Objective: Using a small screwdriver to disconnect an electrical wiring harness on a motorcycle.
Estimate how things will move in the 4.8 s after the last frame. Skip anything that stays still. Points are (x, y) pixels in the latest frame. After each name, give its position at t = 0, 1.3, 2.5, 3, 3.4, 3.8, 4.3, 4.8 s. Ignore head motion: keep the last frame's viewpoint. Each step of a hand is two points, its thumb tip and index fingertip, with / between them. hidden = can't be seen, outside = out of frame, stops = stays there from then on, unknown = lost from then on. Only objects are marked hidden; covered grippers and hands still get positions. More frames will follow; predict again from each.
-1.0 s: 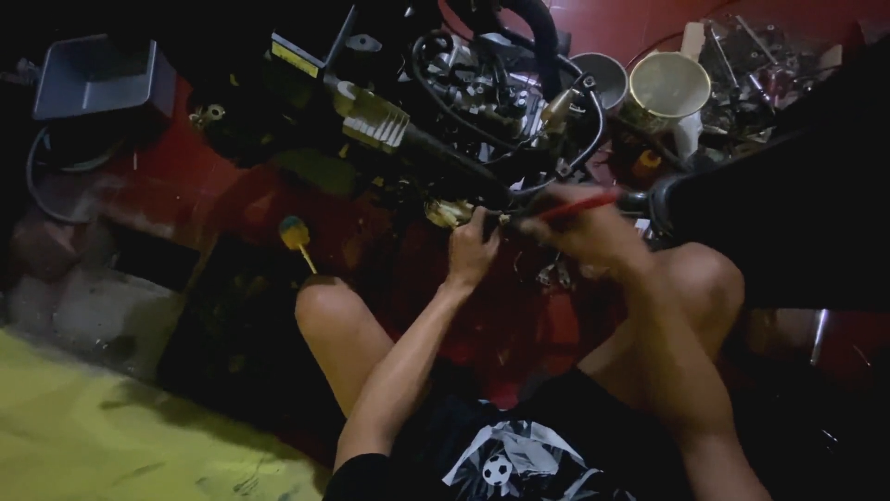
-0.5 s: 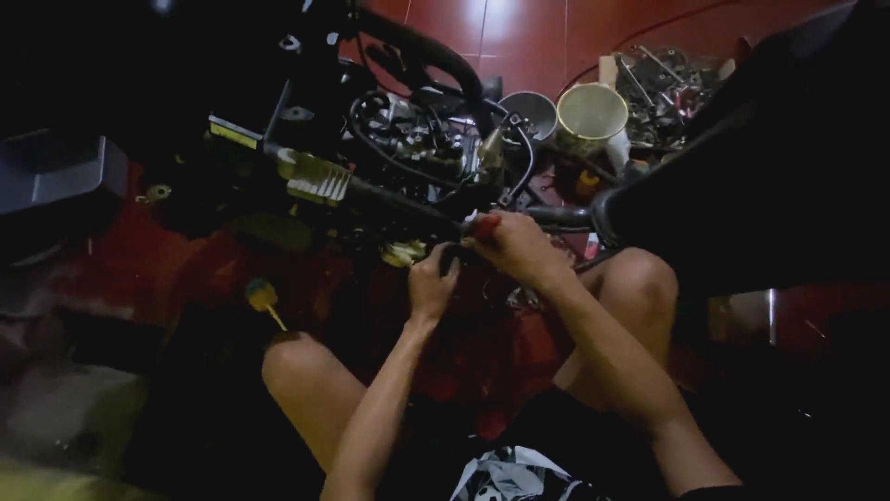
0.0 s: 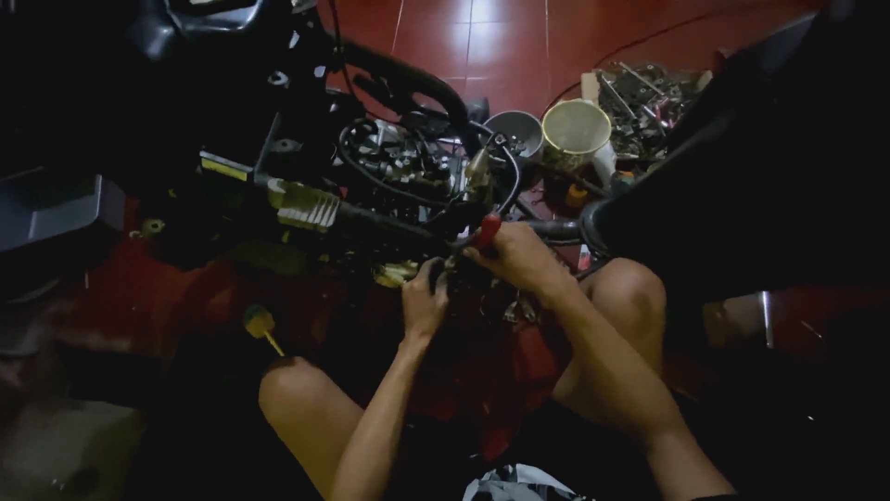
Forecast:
red-handled hand tool: (484, 234) (486, 241) (495, 244) (482, 256) (446, 256) (445, 242) (432, 268) (436, 251)
black cable with connector: (435, 273) (437, 274) (437, 273) (435, 279) (431, 278) (406, 274) (400, 275) (405, 268)
left hand: (445, 273)/(443, 259) (439, 276)/(443, 262) (446, 266)/(445, 261) (444, 271)/(445, 259) (445, 273)/(438, 259) (418, 273)/(414, 254) (408, 275)/(411, 257) (409, 270)/(409, 260)
right hand: (470, 258)/(480, 248) (464, 264)/(466, 256) (468, 256)/(464, 243) (481, 263)/(481, 254) (459, 276)/(451, 260) (457, 276)/(445, 248) (452, 290)/(439, 269) (453, 277)/(443, 255)

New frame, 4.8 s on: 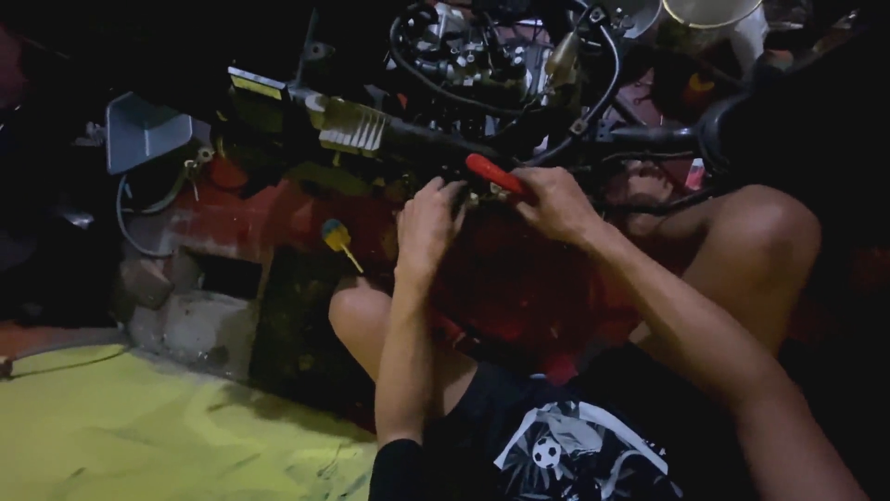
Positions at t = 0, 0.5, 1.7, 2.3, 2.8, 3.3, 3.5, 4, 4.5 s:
red-handled hand tool: (498, 177) (481, 183) (483, 181) (483, 182) (482, 185) (477, 187) (483, 186) (488, 183) (490, 181)
right hand: (516, 208)/(506, 181) (497, 215)/(486, 189) (498, 207)/(490, 182) stops

